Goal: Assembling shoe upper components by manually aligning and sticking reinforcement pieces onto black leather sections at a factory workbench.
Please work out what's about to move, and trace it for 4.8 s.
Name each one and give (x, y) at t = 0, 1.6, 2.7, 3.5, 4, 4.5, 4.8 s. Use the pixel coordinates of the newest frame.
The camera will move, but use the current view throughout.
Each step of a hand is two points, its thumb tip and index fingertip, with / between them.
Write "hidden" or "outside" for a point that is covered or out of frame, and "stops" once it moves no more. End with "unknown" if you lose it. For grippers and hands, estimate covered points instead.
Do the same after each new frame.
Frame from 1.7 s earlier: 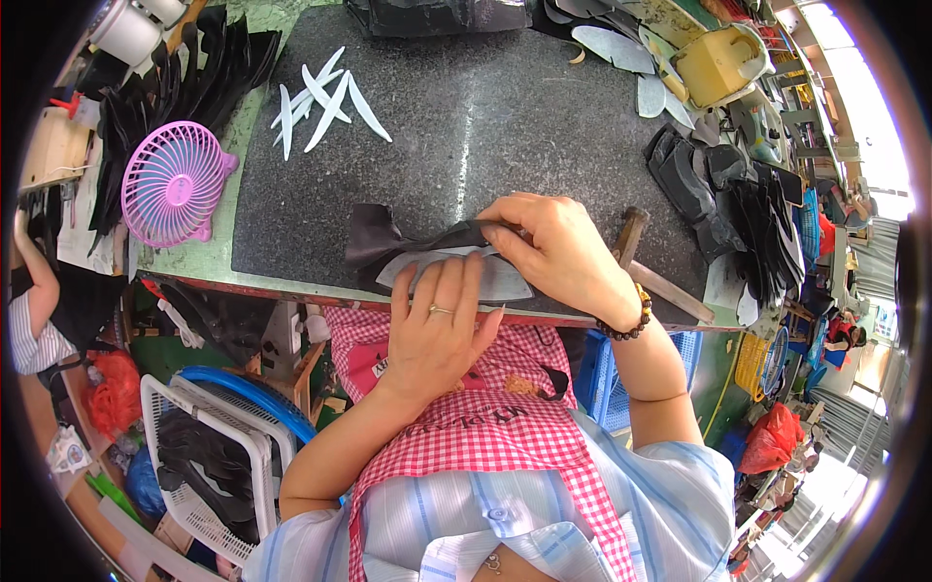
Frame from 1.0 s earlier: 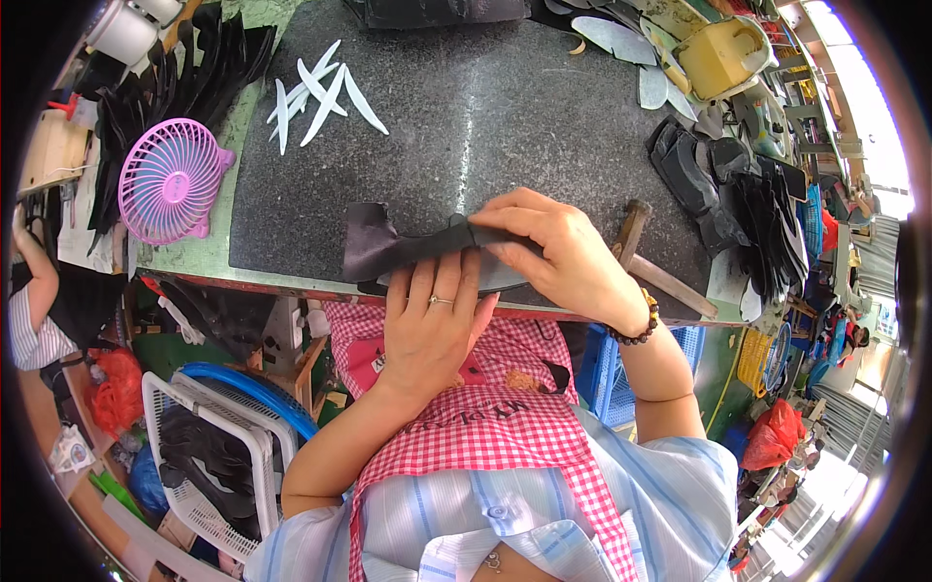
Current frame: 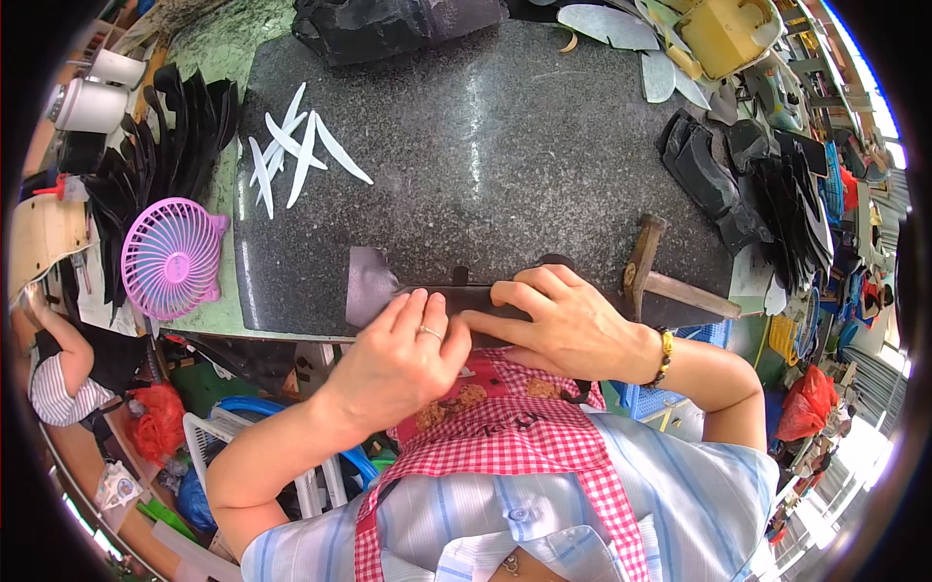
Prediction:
black leather shoe upper: (454, 304) (142, 133) hidden hidden hidden hidden hidden
black leather shoe upper: (706, 175) (706, 175) (549, 193) (484, 291) (464, 311) (483, 326) (488, 325)
black leather shoe upper: hidden hidden (615, 222) (588, 163) stops
grey reinforcement piece: (607, 25) (607, 25) (607, 25) (594, 24) (465, 308) (504, 310) (486, 289)
left hand: (436, 349)/(444, 320) (190, 308)/(179, 307) (533, 228)/(562, 194) (480, 327)/(479, 290) (484, 343)/(490, 317) (499, 349)/(477, 319) (482, 343)/(469, 334)
right hand: (518, 351)/(474, 314) (645, 205)/(599, 182) (575, 190)/(565, 158) (627, 38)/(652, 36) (536, 328)/(519, 279) (549, 336)/(557, 296) (527, 312)/(541, 284)

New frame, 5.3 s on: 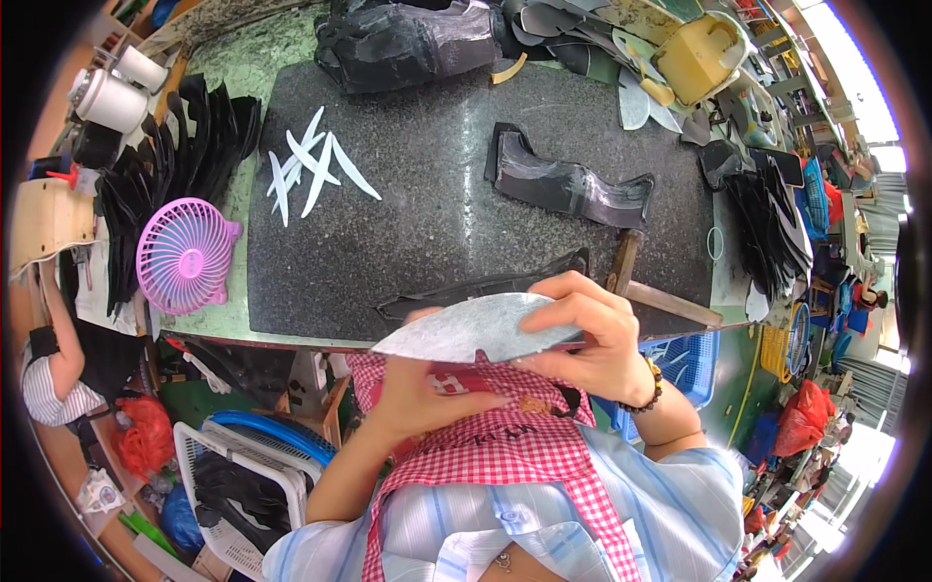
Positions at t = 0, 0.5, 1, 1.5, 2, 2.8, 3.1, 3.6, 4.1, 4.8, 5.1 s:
black leather shoe upper: (488, 291) (494, 284) (486, 307) (493, 302) (508, 378) (534, 420) (465, 228) (435, 204) (414, 166) (415, 107) (474, 270)
grey reinforcement piece: (473, 329) (471, 308) (500, 291) (494, 295) hidden hidden hidden hidden hidden hidden (486, 285)
left hand: (503, 380)/(492, 336) (467, 333)/(462, 321) (467, 357)/(477, 310) (460, 329)/(463, 296) (481, 371)/(475, 370) (503, 407)/(518, 391) (432, 223)/(437, 206) (411, 198)/(405, 187) (395, 186)/(388, 163) (443, 229)/(435, 201) (464, 327)/(468, 296)
right hand: (520, 365)/(523, 325) (525, 347)/(505, 320) (514, 340)/(509, 312) (513, 309)/(503, 289) (529, 324)/(519, 318) (569, 378)/(537, 357) (482, 305)/(494, 261) (453, 385)/(456, 368) (468, 297)/(449, 297) (482, 372)/(461, 361) (557, 371)/(546, 362)

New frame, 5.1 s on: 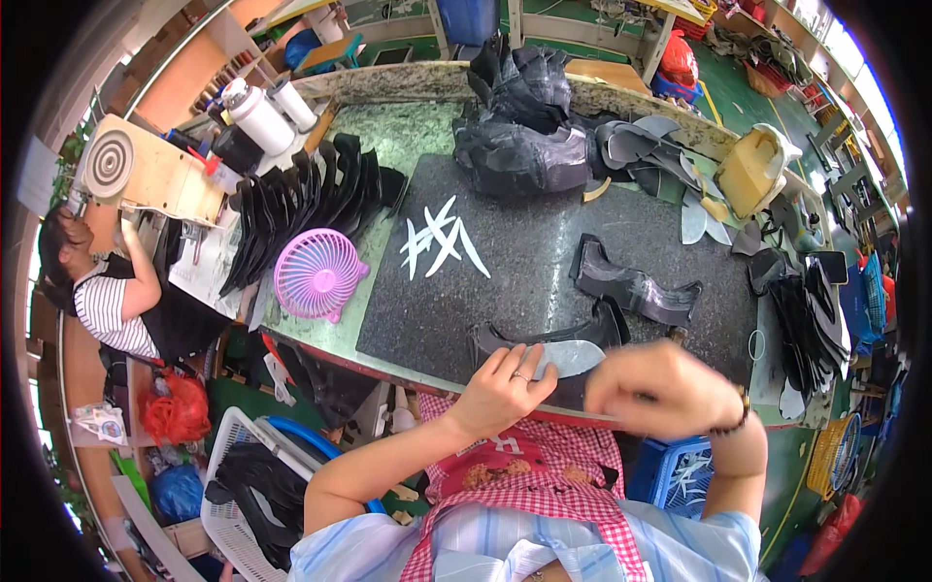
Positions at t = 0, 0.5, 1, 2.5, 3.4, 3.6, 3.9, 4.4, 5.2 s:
black leather shoe upper: (550, 346) (571, 358) (565, 387) (549, 364) (551, 365) (551, 365) (550, 363) (598, 304) (558, 318)
grey reinforcement piece: (558, 358) (559, 367) (564, 375) (560, 368) (542, 370) (543, 369) (562, 368) hidden hidden
white curved strip: (473, 250) (484, 227) (564, 354) (553, 335) (545, 343) (544, 341) (555, 342) (591, 307) hidden
left hand: (533, 390)/(542, 366) (536, 376)/(525, 344) (538, 351)/(543, 342) (546, 400)/(545, 372) (526, 347)/(521, 336) (529, 367)/(531, 347) (541, 391)/(542, 348) (555, 348)/(575, 323) (508, 339)/(503, 362)
right hand: (599, 408)/(593, 402) (501, 245)/(506, 243) (578, 362)/(570, 349) (588, 359)/(577, 339) (569, 383)/(559, 344) (565, 380)/(555, 346) (640, 343)/(628, 307) (597, 302)/(556, 321) (586, 295)/(585, 276)

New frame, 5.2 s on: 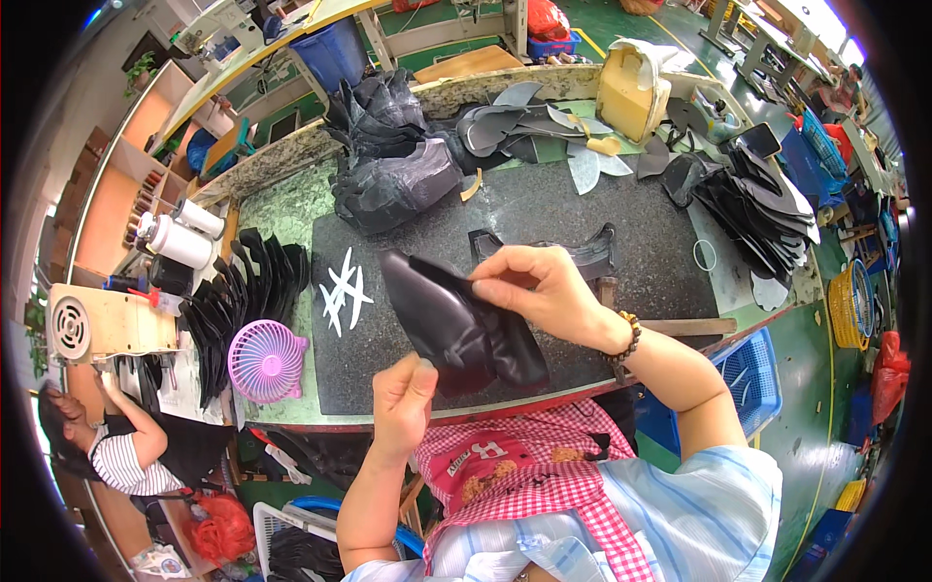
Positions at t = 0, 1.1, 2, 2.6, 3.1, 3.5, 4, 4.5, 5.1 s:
black leather shoe upper: (459, 327) (515, 383) (513, 395) (510, 397) (494, 382) (489, 375) (483, 382) (485, 387) (483, 390)
left hand: (424, 363)/(433, 384) (542, 419)/(527, 395) (472, 388)/(466, 375) (464, 374)/(454, 371) (489, 427)/(457, 382) (509, 360)/(506, 356) (506, 397)/(507, 369) (512, 407)/(514, 372) (510, 411)/(515, 374)
right hand: (476, 295)/(474, 277) (542, 406)/(528, 384) (521, 437)/(508, 396) (511, 440)/(509, 406) (553, 376)/(533, 327) (551, 412)/(531, 382) (536, 393)/(533, 368) (535, 370)/(549, 344) (540, 388)/(518, 363)

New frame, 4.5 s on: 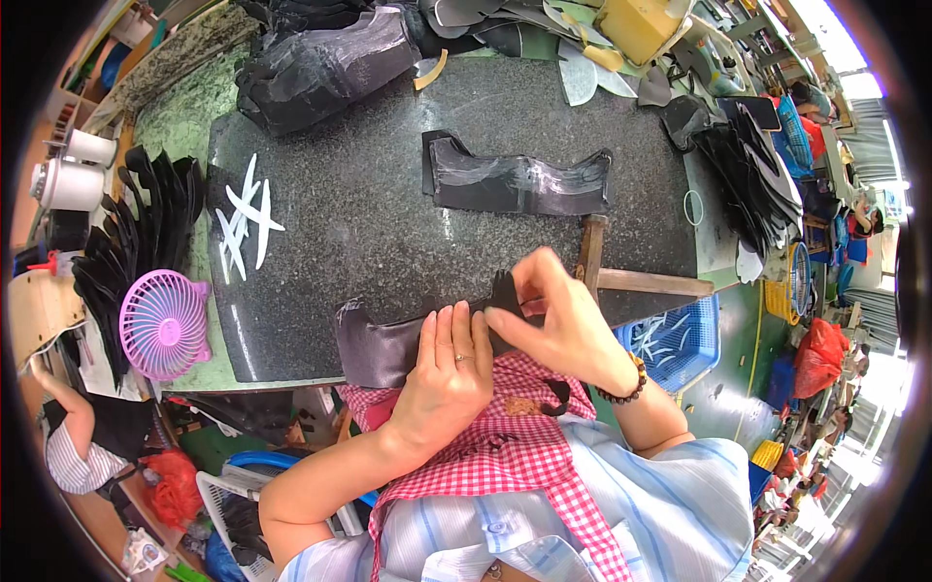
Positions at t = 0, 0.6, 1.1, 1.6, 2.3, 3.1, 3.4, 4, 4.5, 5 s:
black leather shoe upper: (434, 338) (431, 342) (431, 330) (434, 328) (431, 291) hidden hidden hidden hidden hidden
black leather shoe upper: (517, 182) (517, 182) (517, 182) (517, 182) (517, 182) (497, 198) (441, 294) (492, 317) stops
grey reinforcement piece: (616, 83) (616, 83) (616, 83) (616, 83) (616, 83) (616, 83) (616, 83) (592, 133) (679, 167) (513, 306)
grey reinforcement piece: (578, 77) (578, 77) (578, 77) (578, 77) (578, 77) (578, 77) (578, 77) (532, 122) (543, 119) (543, 119)
bunch of grey reinforcement pieces: (502, 19) (502, 19) (502, 19) (502, 19) (502, 19) (502, 19) (502, 19) (520, 32) stops
left hand: (465, 359)/(469, 317) (464, 366)/(471, 321) (405, 367)/(412, 338) (421, 356)/(425, 346) (446, 370)/(440, 341) (147, 285)/(114, 248) (433, 322)/(441, 287) (519, 218)/(539, 129) (493, 155)/(494, 76) (492, 362)/(491, 298)
right hand: (498, 320)/(518, 288) (505, 343)/(479, 313) (472, 389)/(435, 340) (516, 372)/(460, 342) (444, 373)/(417, 340) (535, 230)/(536, 173) (536, 190)/(541, 136) (587, 153)/(585, 123) (678, 227)/(674, 186) (557, 344)/(525, 283)

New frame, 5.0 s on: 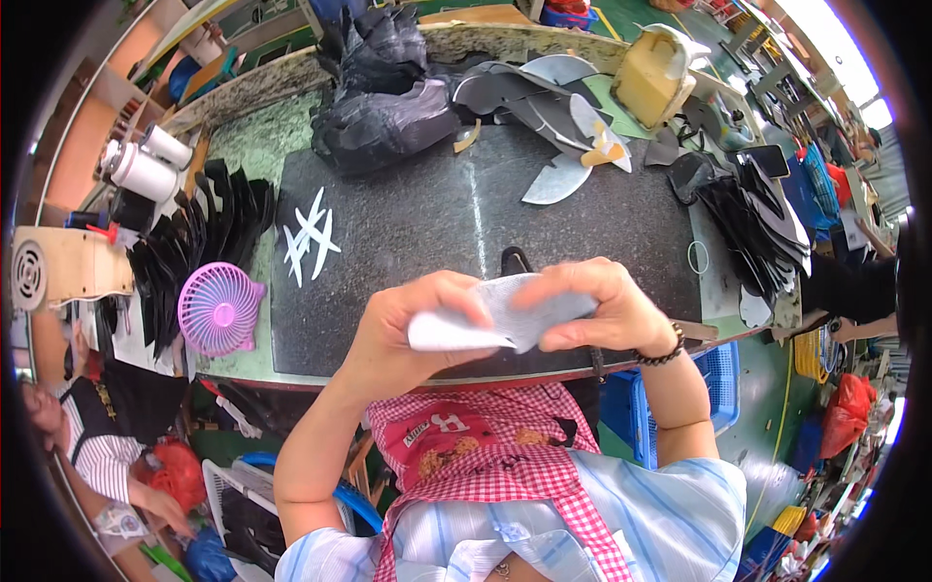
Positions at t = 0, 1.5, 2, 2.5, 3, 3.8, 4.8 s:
black leather shoe upper: (513, 265) (464, 339) (465, 346) (473, 362) (457, 315) (440, 338) (439, 330)
white curved strip: (323, 244) (323, 244) (323, 244) (323, 244) (323, 244) (422, 247) (433, 342)
grey reinforcement piece: (502, 313) (474, 331) (457, 340) (455, 334) (453, 328) (452, 344) (434, 340)
left hand: (487, 364)/(488, 309) (466, 372)/(454, 354) (444, 370)/(435, 364) (467, 392)/(451, 366) (419, 380)/(427, 363) (415, 380)/(420, 354) (418, 347)/(411, 346)
right hand: (544, 356)/(518, 303) (488, 382)/(478, 350) (499, 355)/(487, 340) (485, 395)/(487, 355) (498, 265)/(486, 254) (398, 275)/(397, 270) (464, 347)/(458, 332)

